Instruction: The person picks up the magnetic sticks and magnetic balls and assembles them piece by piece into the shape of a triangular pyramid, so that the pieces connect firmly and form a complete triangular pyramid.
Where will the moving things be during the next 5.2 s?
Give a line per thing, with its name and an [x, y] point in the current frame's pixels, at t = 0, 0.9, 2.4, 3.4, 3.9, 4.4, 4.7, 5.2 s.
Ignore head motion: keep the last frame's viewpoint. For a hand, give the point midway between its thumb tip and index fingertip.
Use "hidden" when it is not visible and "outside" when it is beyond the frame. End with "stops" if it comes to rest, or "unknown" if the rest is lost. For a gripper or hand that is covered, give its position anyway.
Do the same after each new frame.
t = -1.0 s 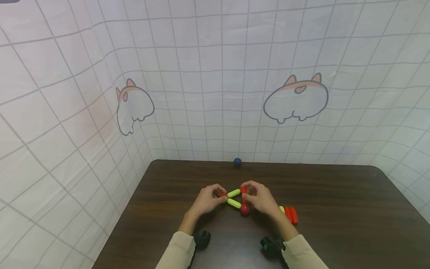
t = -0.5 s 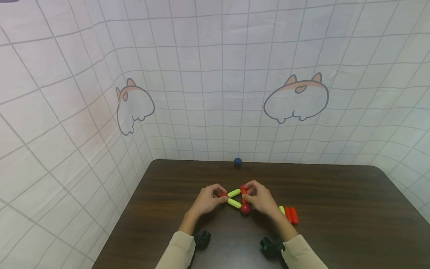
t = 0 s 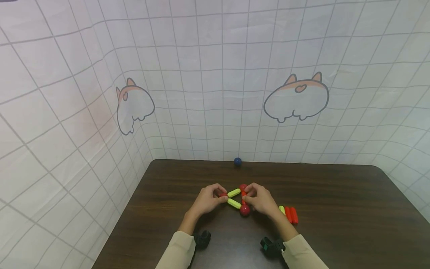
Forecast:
red magnetic stick: [294, 215] [294, 215] [294, 215] [294, 214] [295, 211] [296, 209] [293, 207] [280, 203]
right hand: [242, 192] [244, 191] [269, 179] [288, 206] [288, 206] [291, 204] [288, 200] [275, 198]

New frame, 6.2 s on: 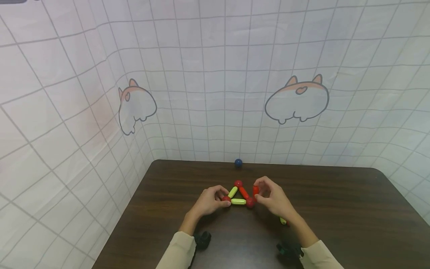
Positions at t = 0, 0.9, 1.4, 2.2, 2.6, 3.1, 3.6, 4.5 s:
red magnetic stick: [256, 192] [252, 193] [252, 194] [254, 195] [255, 194] [250, 189] [249, 188] [246, 183]
right hand: [253, 189] [249, 191] [249, 191] [250, 195] [251, 195] [252, 194] [266, 186] [282, 206]

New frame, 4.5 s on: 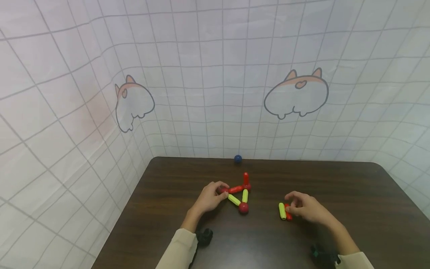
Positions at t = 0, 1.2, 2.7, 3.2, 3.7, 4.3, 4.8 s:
red magnetic stick: [288, 211] [291, 200] [263, 195] [254, 194] [249, 195] stops
right hand: [282, 201] [285, 197] [258, 191] [249, 191] [246, 193] [246, 192] [247, 196]

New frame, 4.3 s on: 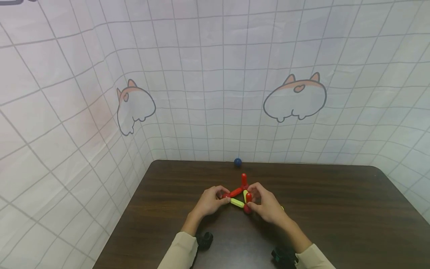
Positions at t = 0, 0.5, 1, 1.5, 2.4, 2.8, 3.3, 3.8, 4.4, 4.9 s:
triangle of magnetic sticks and balls: [240, 197] [240, 198] [240, 200] [242, 203] [241, 209] [241, 206] [241, 202] stops
red magnetic stick: [244, 179] [242, 179] [239, 182] [234, 186] [229, 193] stops
red magnetic stick: [249, 198] [250, 199] [253, 199] [254, 198] [253, 199] [252, 194] [251, 188] [248, 184] stops
left hand: [229, 194] [229, 197] [230, 203] [231, 196] [231, 195] [229, 194] stops
right hand: [246, 195] [247, 199] [249, 202] [252, 200] [255, 197] [270, 190] [276, 201] [273, 207] [274, 202] [274, 199]

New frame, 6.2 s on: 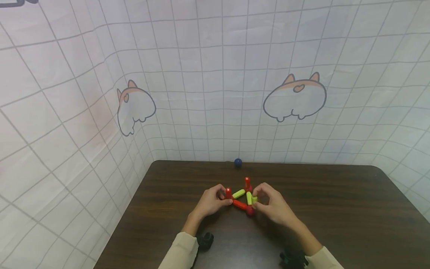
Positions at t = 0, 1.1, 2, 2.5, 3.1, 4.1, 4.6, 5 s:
red magnetic stick: [228, 194] [229, 196] [231, 196] [234, 197] [236, 197] [237, 198] [239, 199] [243, 203]
red magnetic stick: [247, 183] [245, 183] [244, 183] [243, 184] [243, 184] [242, 183] [241, 185] [239, 187]
left hand: [228, 195] [229, 198] [231, 198] [233, 199] [234, 199] [236, 201] stops

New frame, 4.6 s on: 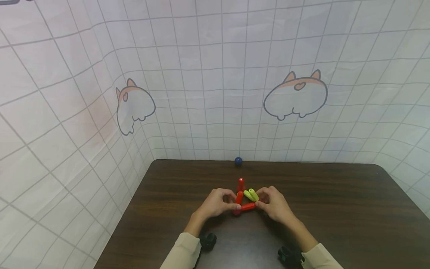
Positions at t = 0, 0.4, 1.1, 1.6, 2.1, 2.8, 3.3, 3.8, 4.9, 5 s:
triangle of magnetic sticks and balls: [245, 200] [247, 201] [246, 201] [248, 202] [248, 201] [248, 200] [248, 200] [242, 200] [222, 200] [221, 200]
red magnetic stick: [239, 198] [244, 202] [251, 202] [254, 202] [254, 201] [254, 199] [254, 200] [249, 199] [226, 199] [225, 200]
red magnetic stick: [241, 184] [240, 186] [235, 191] [237, 194] [239, 195] [241, 196] [240, 196] [235, 196] [213, 195] [212, 196]
yellow-green magnetic stick: [253, 194] [256, 194] [251, 188] [251, 189] [249, 189] [249, 187] [248, 187] [242, 186] [222, 187] [222, 187]
left hand: [238, 202] [238, 203] [232, 190] [235, 194] [237, 196] [237, 197] [237, 197] [234, 198] [212, 196] [212, 196]
right hand: [254, 197] [256, 195] [254, 193] [253, 202] [253, 202] [253, 201] [253, 202] [254, 199] [241, 162] [240, 161]

